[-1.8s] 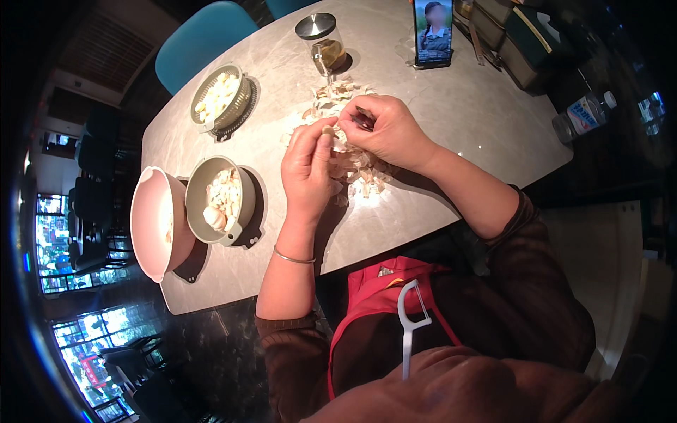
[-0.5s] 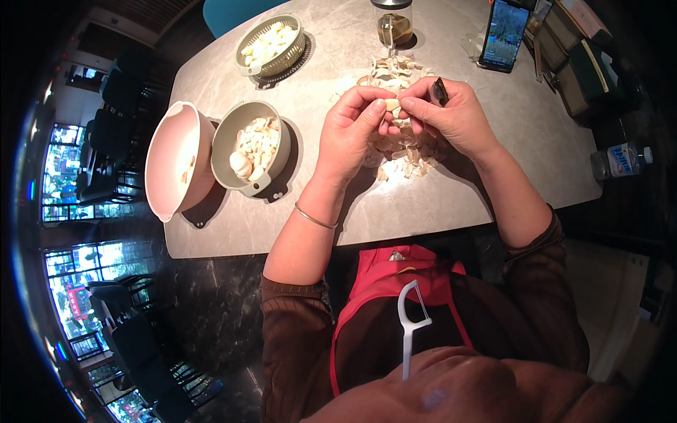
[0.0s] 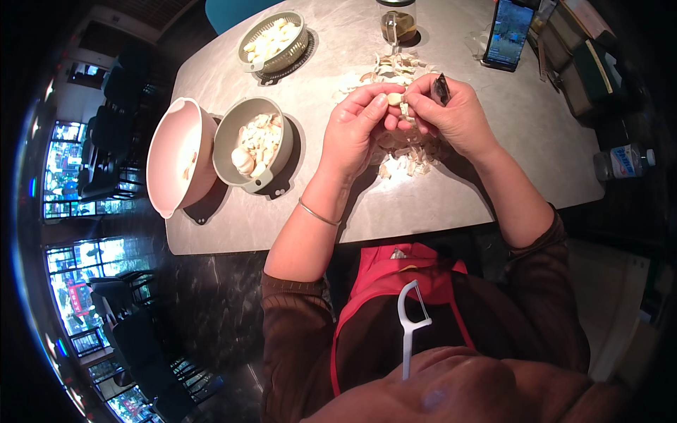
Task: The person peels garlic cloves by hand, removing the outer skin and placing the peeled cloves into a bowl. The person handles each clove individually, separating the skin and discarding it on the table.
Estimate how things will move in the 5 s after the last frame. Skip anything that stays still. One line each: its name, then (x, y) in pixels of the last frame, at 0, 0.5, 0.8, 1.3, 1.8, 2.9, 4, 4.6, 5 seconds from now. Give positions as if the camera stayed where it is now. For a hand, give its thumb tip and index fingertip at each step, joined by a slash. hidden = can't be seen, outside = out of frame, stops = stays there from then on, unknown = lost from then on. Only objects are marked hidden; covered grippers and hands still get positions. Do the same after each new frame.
small dark metal knife: (440, 91) (437, 101) (431, 112) (429, 116) (437, 97) (430, 103) (449, 95) (438, 108) (439, 109)
garlic clove: (395, 99) (384, 89) (384, 90) (379, 87) (398, 100) (398, 103) (382, 87) (396, 98) (397, 101)
left hand: (388, 98)/(399, 90) (376, 90)/(394, 89) (374, 90)/(394, 92) (371, 89)/(387, 87) (400, 108)/(397, 96) (400, 112)/(399, 99) (375, 94)/(383, 76) (383, 96)/(390, 93) (384, 99)/(386, 104)
right hand: (408, 95)/(409, 102) (406, 103)/(409, 106) (402, 113)/(406, 111) (402, 117)/(406, 113) (405, 100)/(404, 98) (404, 103)/(408, 101) (414, 95)/(415, 93) (406, 103)/(406, 97) (406, 109)/(410, 104)

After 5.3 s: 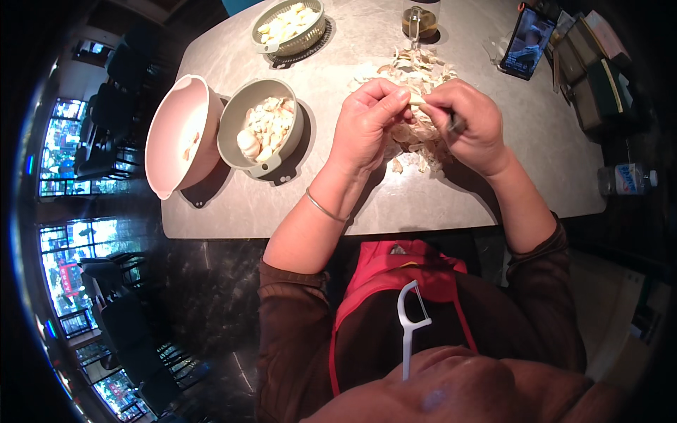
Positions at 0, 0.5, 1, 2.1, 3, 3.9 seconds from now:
small dark metal knife: (455, 121) (470, 105) (474, 99) (468, 95) (456, 110) (465, 98)
garlic clove: (416, 98) (419, 97) (421, 105) (397, 76) (414, 96) hidden
left hand: (403, 93)/(404, 100) (403, 91)/(408, 95) (401, 94)/(407, 103) (388, 78)/(394, 73) (398, 92)/(404, 91) (271, 20)/(267, 17)
right hand: (426, 108)/(430, 103) (430, 105)/(436, 106) (437, 110)/(440, 111) (436, 92)/(430, 80) (426, 107)/(428, 92) (446, 87)/(447, 78)

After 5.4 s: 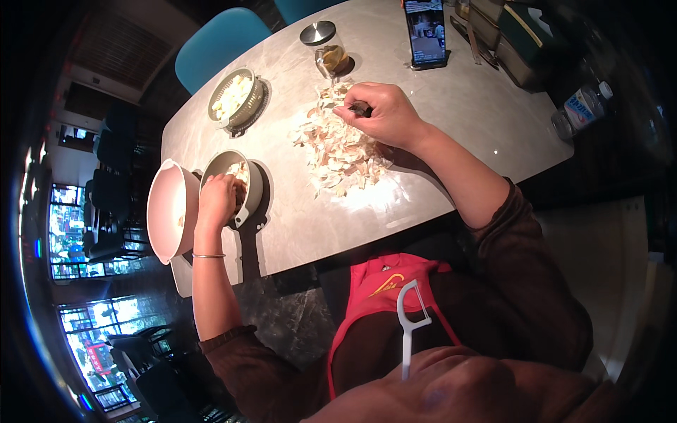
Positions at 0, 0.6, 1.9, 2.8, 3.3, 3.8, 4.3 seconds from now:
small dark metal knife: (361, 109) (355, 111) (361, 113) (363, 135) (353, 146) (359, 129) (367, 106)
left hand: (232, 187)/(234, 185) (291, 132)/(293, 113) (325, 130)/(325, 143) (323, 129)/(332, 144) (321, 123)/(337, 138) (321, 124)/(329, 118) (332, 132)/(325, 122)
right hand: (337, 113)/(352, 110) (331, 120)/(336, 110) (332, 124)/(339, 128) (336, 120)/(344, 129) (335, 146)/(343, 134) (332, 135)/(334, 118) (340, 114)/(337, 120)

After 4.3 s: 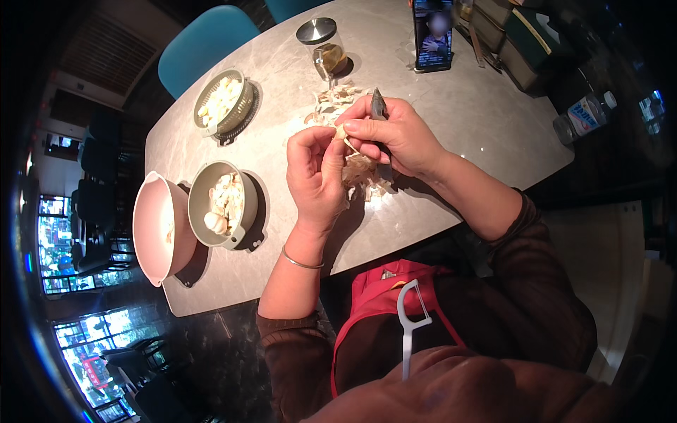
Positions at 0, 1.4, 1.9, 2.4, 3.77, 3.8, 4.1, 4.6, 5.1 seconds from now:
small dark metal knife: (379, 114) (372, 125) (382, 125) (382, 134) (376, 137) (377, 137) (375, 133) (379, 125) (382, 120)
garlic clove: (342, 132) (332, 134) (335, 129) (339, 129) (312, 121) (312, 121) (316, 125) (335, 129) (342, 132)
left hand: (338, 142)/(330, 131) (328, 136)/(327, 128) (337, 142)/(331, 121) (342, 140)/(336, 122) (302, 124)/(302, 108) (302, 124)/(302, 107) (307, 124)/(307, 108) (322, 126)/(331, 120) (327, 128)/(333, 119)
right hand: (348, 123)/(344, 129) (338, 140)/(337, 134) (345, 133)/(345, 125) (352, 132)/(352, 124) (345, 138)/(347, 132) (345, 138)/(346, 132) (345, 137)/(344, 127) (347, 130)/(346, 123) (352, 119)/(357, 120)

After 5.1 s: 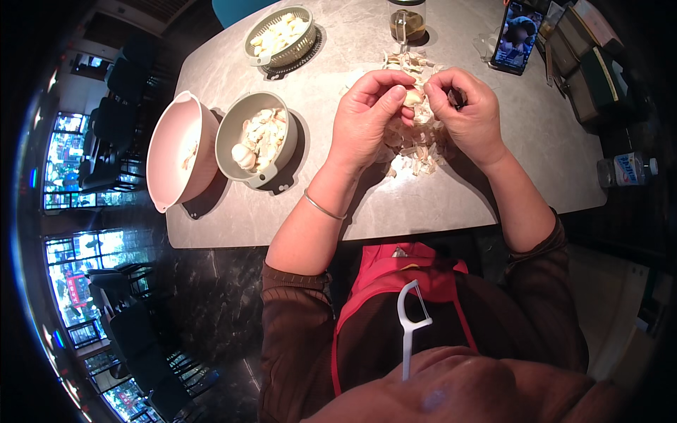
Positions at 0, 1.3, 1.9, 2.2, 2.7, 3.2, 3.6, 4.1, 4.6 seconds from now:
small dark metal knife: (456, 98) (453, 97) (435, 106) (440, 103) (447, 97) stops
garlic clove: (413, 97) (414, 94) (411, 98) (394, 85) (401, 86) (407, 88) (410, 91) stops
left hand: (399, 88)/(407, 81) (405, 93)/(407, 89) (411, 102)/(410, 94) (392, 87)/(397, 78) (395, 90)/(401, 81) (408, 98)/(407, 83) (415, 101)/(412, 85) stops
right hand: (426, 88)/(431, 90) (422, 93)/(419, 90) (415, 107)/(420, 91) (418, 101)/(423, 89) (417, 95)/(415, 86) (417, 96)/(416, 91) (419, 96)/(421, 93) stops

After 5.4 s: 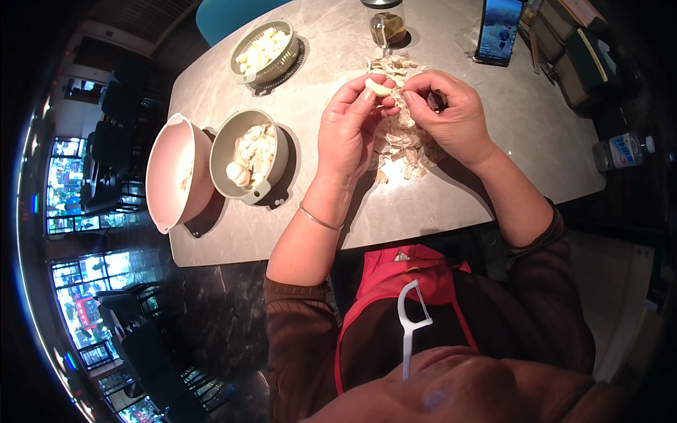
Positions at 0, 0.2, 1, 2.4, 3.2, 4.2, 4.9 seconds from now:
small dark metal knife: (436, 102) (441, 100) (428, 97) (437, 83) (434, 89) (431, 92) (426, 91)
garlic clove: (378, 88) (375, 89) (270, 43) hidden hidden hidden hidden
garlic clove: hidden hidden hidden hidden (246, 120) (390, 94) (391, 101)
left hand: (368, 91)/(377, 75) (365, 89)/(377, 75) (271, 44)/(275, 37) (258, 136)/(260, 128) (241, 121)/(250, 112) (392, 107)/(388, 86) (392, 111)/(388, 92)
right hand: (407, 96)/(407, 93) (408, 95)/(408, 92) (408, 95)/(407, 85) (412, 82)/(422, 84) (407, 88)/(415, 88) (400, 94)/(400, 97) (404, 98)/(408, 103)

